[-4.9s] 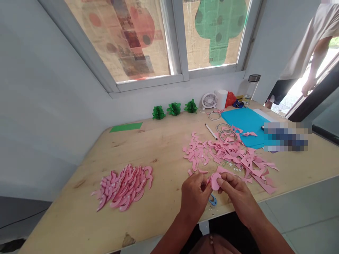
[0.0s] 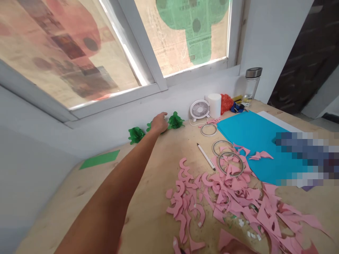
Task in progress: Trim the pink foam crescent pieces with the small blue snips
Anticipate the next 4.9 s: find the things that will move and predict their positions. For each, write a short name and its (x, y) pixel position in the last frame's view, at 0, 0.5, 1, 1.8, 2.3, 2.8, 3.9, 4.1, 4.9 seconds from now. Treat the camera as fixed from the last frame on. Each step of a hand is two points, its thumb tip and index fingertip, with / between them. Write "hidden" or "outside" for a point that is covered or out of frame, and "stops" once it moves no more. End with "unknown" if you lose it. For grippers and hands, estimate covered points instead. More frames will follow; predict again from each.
left hand: (167, 123)/(168, 115) (171, 159)/(177, 154) outside outside outside outside outside outside outside

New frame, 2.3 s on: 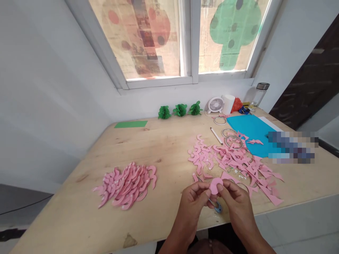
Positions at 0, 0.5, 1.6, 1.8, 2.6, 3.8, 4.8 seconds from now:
left hand: (214, 190)/(216, 191) (214, 190)/(217, 195) (209, 185)/(214, 187) (209, 184)/(214, 185) (208, 187)/(210, 181) (210, 189)/(214, 184) (210, 188)/(209, 194)

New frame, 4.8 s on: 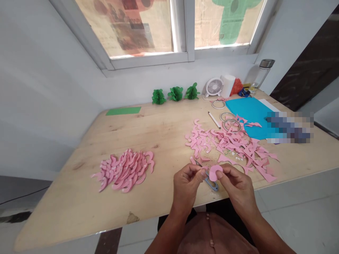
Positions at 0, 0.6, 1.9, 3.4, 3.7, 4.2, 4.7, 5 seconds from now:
pink foam crescent piece: (215, 172) (211, 179) (212, 181) (216, 185) (211, 180) stops
left hand: (207, 170)/(206, 176) (208, 171)/(205, 177) (207, 172)/(209, 178) (217, 184)/(212, 187) (215, 181)/(210, 186) (213, 184)/(213, 188) (208, 178)/(207, 182) (212, 181)/(210, 186)
right hand: (217, 173)/(213, 178) (215, 179)/(211, 181) (216, 182)/(212, 184) (218, 180)/(215, 190) (212, 184)/(210, 189) (214, 187)/(213, 193) (221, 177)/(216, 187) (214, 174)/(211, 188)

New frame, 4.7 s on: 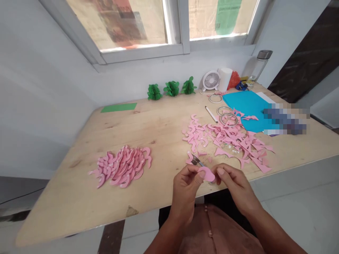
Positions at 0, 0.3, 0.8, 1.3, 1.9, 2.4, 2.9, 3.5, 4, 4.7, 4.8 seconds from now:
pink foam crescent piece: (207, 174) (208, 175) (208, 173) (208, 172) (208, 173) (208, 177) (211, 188) (204, 191) (206, 193) (206, 187) (206, 187)
left hand: (204, 171)/(204, 175) (208, 173)/(207, 178) (207, 172)/(207, 179) (206, 170)/(209, 176) (207, 173)/(208, 179) (207, 177)/(208, 182) (206, 186)/(213, 191) (206, 196)/(208, 189) (208, 191)/(204, 198) (209, 195)/(207, 203) (207, 193)/(205, 201)
right hand: (217, 169)/(213, 179) (211, 166)/(207, 181) (212, 168)/(208, 181) (208, 172)/(206, 179) (208, 174)/(205, 180) (209, 178)/(209, 187) (213, 180)/(210, 194) (203, 193)/(207, 199) (206, 193)/(209, 203) (208, 198)/(211, 208) (210, 197)/(213, 208)

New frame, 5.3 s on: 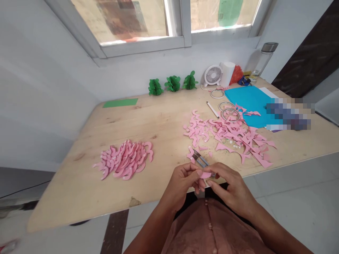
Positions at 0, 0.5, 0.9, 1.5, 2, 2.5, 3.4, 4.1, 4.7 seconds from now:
pink foam crescent piece: (206, 175) (206, 176) (206, 176) (207, 174) (208, 173) (208, 174) (226, 161) (271, 134) (270, 133)
left hand: (205, 171)/(204, 178) (208, 175)/(206, 179) (205, 175)/(203, 183) (205, 174)/(205, 179) (204, 174)/(205, 181) (205, 174)/(205, 183) (208, 171)/(209, 171) (200, 174)/(199, 175) (196, 174)/(195, 174)
right hand: (210, 180)/(203, 174) (209, 173)/(206, 176) (211, 174)/(213, 182) (210, 168)/(211, 176) (212, 167)/(213, 173) (212, 168)/(214, 177) (235, 161)/(233, 163) (276, 135)/(275, 138) (275, 132)/(275, 135)

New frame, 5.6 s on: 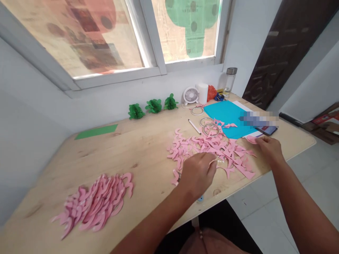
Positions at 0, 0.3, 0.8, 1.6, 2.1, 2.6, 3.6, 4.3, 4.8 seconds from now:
small blue snips: (199, 198) (199, 198) (199, 198) (199, 198) (199, 198) (199, 198) (199, 198) (192, 176) (184, 178)
left hand: (215, 161)/(219, 163) (238, 139)/(237, 140) (241, 137)/(242, 138) (241, 137)/(243, 139) (241, 130)/(242, 132) (237, 137)/(236, 141) (171, 200)/(173, 198) (172, 198)/(173, 198) (174, 198)/(175, 199)
right hand: (256, 140)/(256, 145) (256, 139)/(257, 144) (256, 138)/(256, 142) (258, 139)/(257, 143) (252, 137)/(251, 142) (256, 137)/(255, 140) (191, 185)/(193, 180) (194, 181)/(194, 180) (181, 189)/(182, 193)

